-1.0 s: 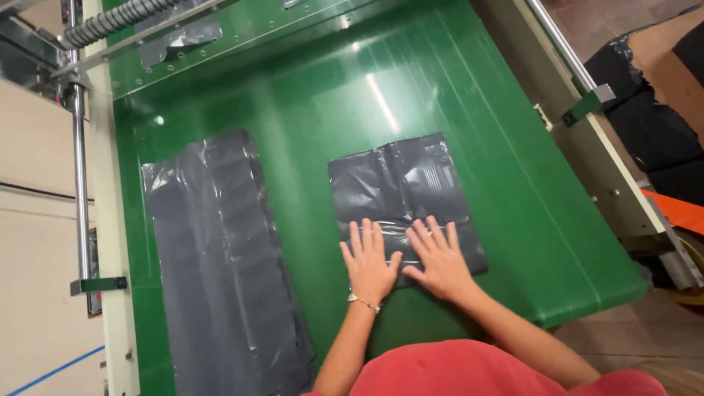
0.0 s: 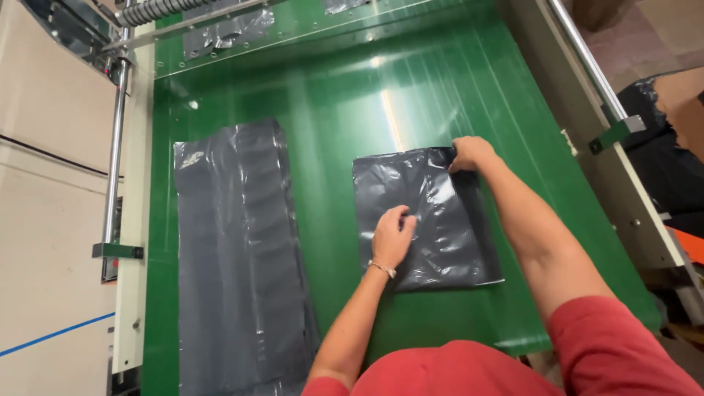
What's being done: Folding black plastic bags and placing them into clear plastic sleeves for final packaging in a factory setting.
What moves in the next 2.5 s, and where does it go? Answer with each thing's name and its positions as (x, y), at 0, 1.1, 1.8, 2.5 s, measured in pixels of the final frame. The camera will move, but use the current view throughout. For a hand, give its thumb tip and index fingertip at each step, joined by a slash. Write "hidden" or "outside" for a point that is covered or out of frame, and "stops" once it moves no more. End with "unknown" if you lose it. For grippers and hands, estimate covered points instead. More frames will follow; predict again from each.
folded black plastic bag: (425, 218) (428, 252) (421, 249) (445, 254)
left hand: (411, 216)/(408, 210) (394, 240)/(378, 215) (386, 293)/(377, 287) (415, 246)/(401, 255)
right hand: (448, 172)/(455, 151) (441, 272)/(443, 246) (411, 294)/(407, 256) (468, 260)/(459, 263)

